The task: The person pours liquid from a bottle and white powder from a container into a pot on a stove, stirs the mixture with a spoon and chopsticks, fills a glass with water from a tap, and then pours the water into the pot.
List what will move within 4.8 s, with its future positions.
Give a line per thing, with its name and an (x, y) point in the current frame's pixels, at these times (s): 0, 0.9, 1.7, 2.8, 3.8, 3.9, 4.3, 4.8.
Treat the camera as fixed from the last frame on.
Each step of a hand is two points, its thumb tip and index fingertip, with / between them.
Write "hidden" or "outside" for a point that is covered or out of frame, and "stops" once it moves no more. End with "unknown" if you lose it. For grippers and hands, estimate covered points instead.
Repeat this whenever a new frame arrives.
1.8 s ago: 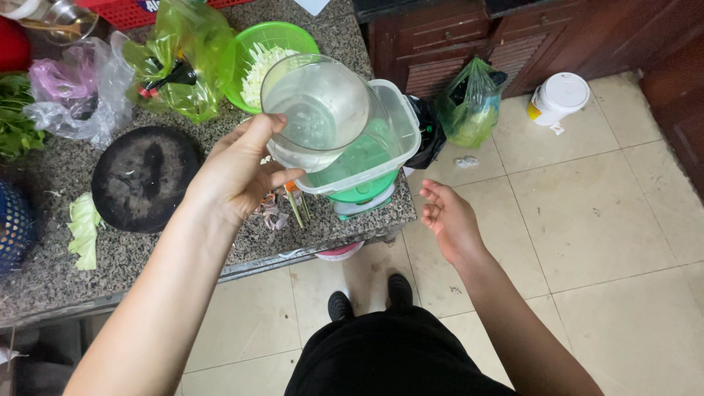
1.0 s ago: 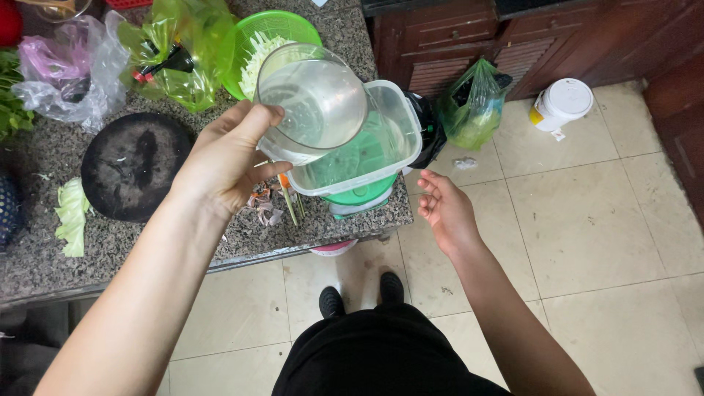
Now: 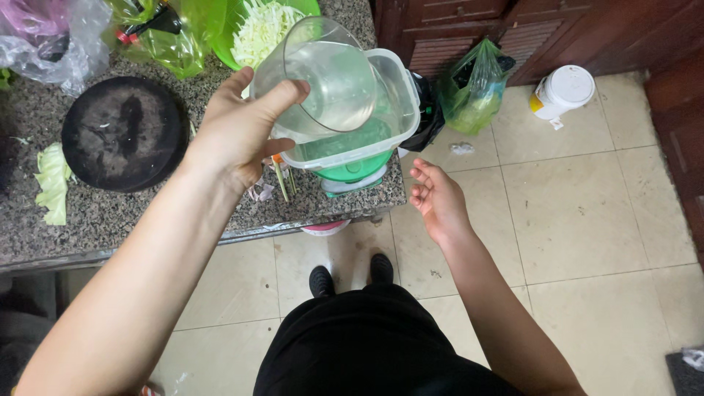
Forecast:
clear round cup: (315, 79) (309, 84) (313, 79) (316, 74) (317, 72) (319, 71) (317, 65) (251, 111)
clear rectangular plastic container: (352, 112) (352, 112) (352, 112) (352, 112) (352, 112) (352, 112) (352, 112) (359, 159)
left hand: (301, 87)/(247, 72) (318, 98)/(245, 64) (327, 98)/(246, 57) (332, 94)/(248, 51) (332, 92)/(250, 51) (333, 93)/(251, 49) (311, 89)/(245, 66) (203, 144)/(243, 138)
right hand: (425, 169)/(416, 163) (424, 171)/(414, 166) (425, 174)/(416, 169) (426, 176)/(417, 170) (428, 176)/(419, 170) (428, 175)/(420, 170) (435, 161)/(424, 159) (423, 127)/(415, 135)

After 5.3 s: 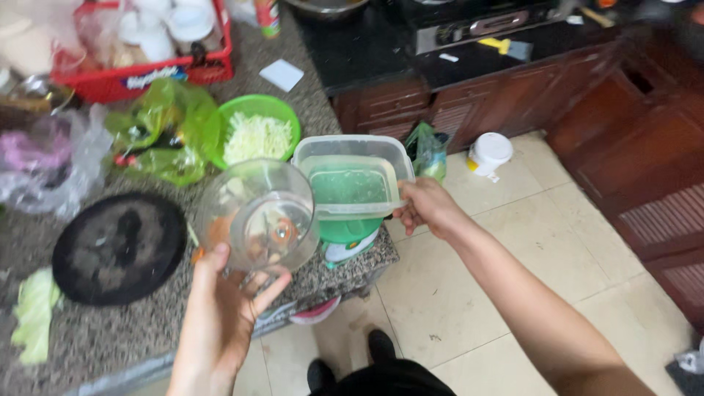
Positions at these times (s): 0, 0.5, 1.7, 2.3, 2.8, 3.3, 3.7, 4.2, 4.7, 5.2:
clear round cup: (257, 220) (416, 220) outside outside outside outside outside outside outside hidden
clear rectangular plastic container: (352, 176) (549, 236) outside outside outside outside outside outside outside outside
left hand: (222, 249)/(247, 238) (393, 225)/(389, 232) outside outside outside outside outside outside (683, 42)/(655, 60) outside
right hand: (400, 185)/(394, 198) (572, 279)/(556, 281) outside outside outside outside outside outside outside (625, 6)/(613, 10)

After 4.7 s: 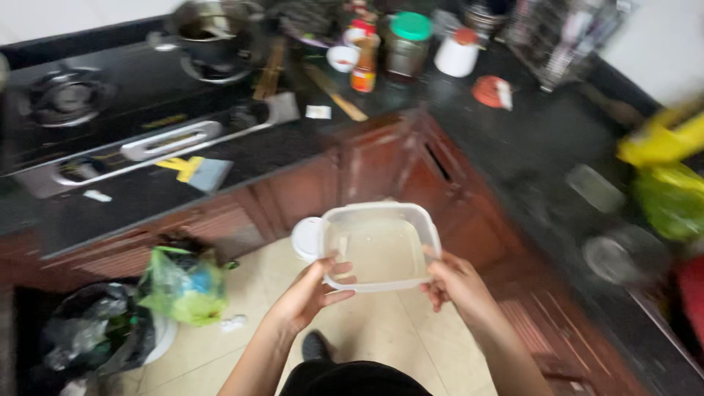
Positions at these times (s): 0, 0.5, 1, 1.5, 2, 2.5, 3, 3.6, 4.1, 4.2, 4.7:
clear rectangular plastic container: (378, 246) (189, 135) (137, 31) outside outside outside outside outside stops
metal spoon: hidden (231, 32) (231, 32) (267, 14) (262, 28) (266, 30) (268, 23) (264, 27) (250, 17) (254, 20) (255, 23)
left hand: (329, 260)/(336, 255) (149, 165)/(175, 168) (110, 53)/(132, 68) outside outside outside outside outside outside outside outside
right hand: (430, 263)/(417, 254) (307, 159)/(307, 156) (232, 34)/(224, 14) outside outside outside/(266, 0) outside outside outside outside outside/(245, 0)

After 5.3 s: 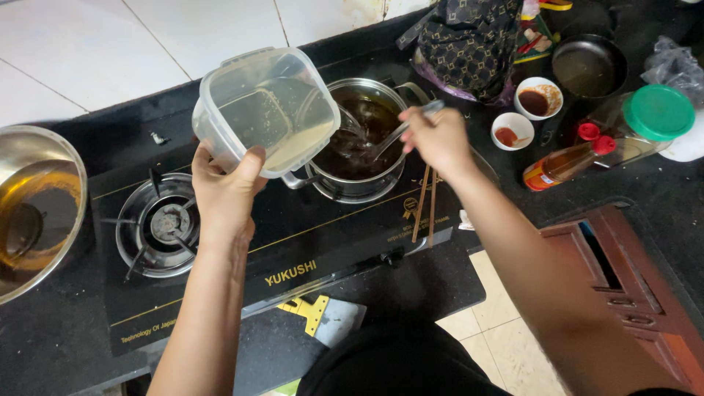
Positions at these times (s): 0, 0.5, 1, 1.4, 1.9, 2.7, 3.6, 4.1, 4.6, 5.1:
clear rectangular plastic container: (266, 112) (265, 112) (265, 113) (267, 110) (272, 110) (307, 106) (232, 225) (220, 350) (225, 364) (214, 390)
metal spoon: (396, 133) (396, 126) (398, 127) (404, 127) (405, 129) (390, 130) (379, 161) (375, 172) stops
black stove knob: (393, 259) (393, 259) (393, 259) (393, 259) (393, 259) (393, 259) (393, 259) (393, 259) (394, 274) (387, 266)
left hand: (260, 148)/(228, 131) (262, 150)/(223, 129) (265, 151)/(221, 126) (271, 151)/(214, 125) (284, 154)/(218, 119) (320, 169)/(252, 92) (236, 289)/(230, 262) (255, 395)/(258, 358) outside/(261, 364) outside
right hand: (410, 111)/(400, 119) (411, 109)/(402, 118) (414, 110)/(406, 117) (418, 108)/(408, 117) (420, 111)/(410, 117) (407, 132)/(398, 126) (390, 204)/(384, 182) (407, 286)/(399, 288) (407, 277)/(399, 285) (387, 270)/(389, 280)

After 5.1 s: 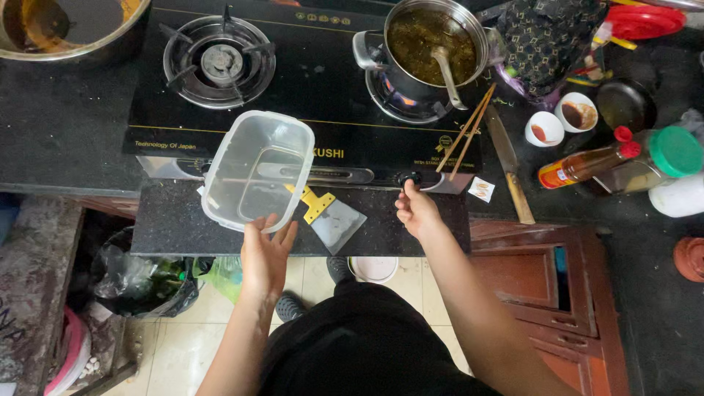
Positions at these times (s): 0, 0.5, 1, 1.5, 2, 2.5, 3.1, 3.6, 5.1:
clear rectangular plastic container: (259, 172) (281, 155) (307, 129) (314, 114) stops
metal spoon: (447, 76) (447, 76) (444, 53) (464, 38) (458, 71) (423, 61) (461, 63) (440, 84) (446, 78)
left hand: (257, 221)/(267, 215) (281, 199)/(281, 190) (324, 173)/(318, 179) (330, 194)/(307, 180) (324, 196)/(295, 182) (325, 197)/(294, 184) (325, 183)/(299, 178) (329, 186)/(304, 182) (328, 194)/(301, 190)
right hand: (410, 180)/(407, 190) (449, 124)/(476, 80) (466, 75)/(460, 64) (486, 49)/(486, 48) (495, 59)/(489, 63) (447, 71)/(441, 65) (468, 88)/(471, 83) (457, 106)/(455, 101) (476, 65)/(464, 71)

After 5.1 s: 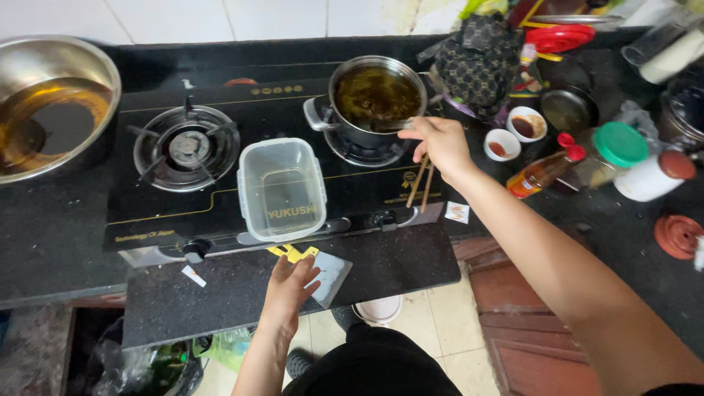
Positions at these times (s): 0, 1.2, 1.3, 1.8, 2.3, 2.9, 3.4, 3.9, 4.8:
metal spoon: (396, 124) (405, 117) (400, 112) (414, 89) (425, 109) (403, 102) (416, 105) (399, 117) (425, 117)
left hand: (309, 259)/(284, 257) (309, 260)/(285, 258) (308, 261)/(285, 258) (308, 259)/(285, 259) (312, 258)/(289, 256) (306, 259)/(283, 260) (311, 258)/(289, 257) (312, 253)/(289, 253) (284, 228)/(290, 236)
right hand: (415, 117)/(408, 121) (431, 106)/(426, 111) (424, 105)/(419, 110) (433, 78)/(428, 83) (452, 96)/(448, 105) (427, 94)/(420, 97) (443, 97)/(439, 105) (420, 112)/(419, 116) (443, 112)/(441, 119)

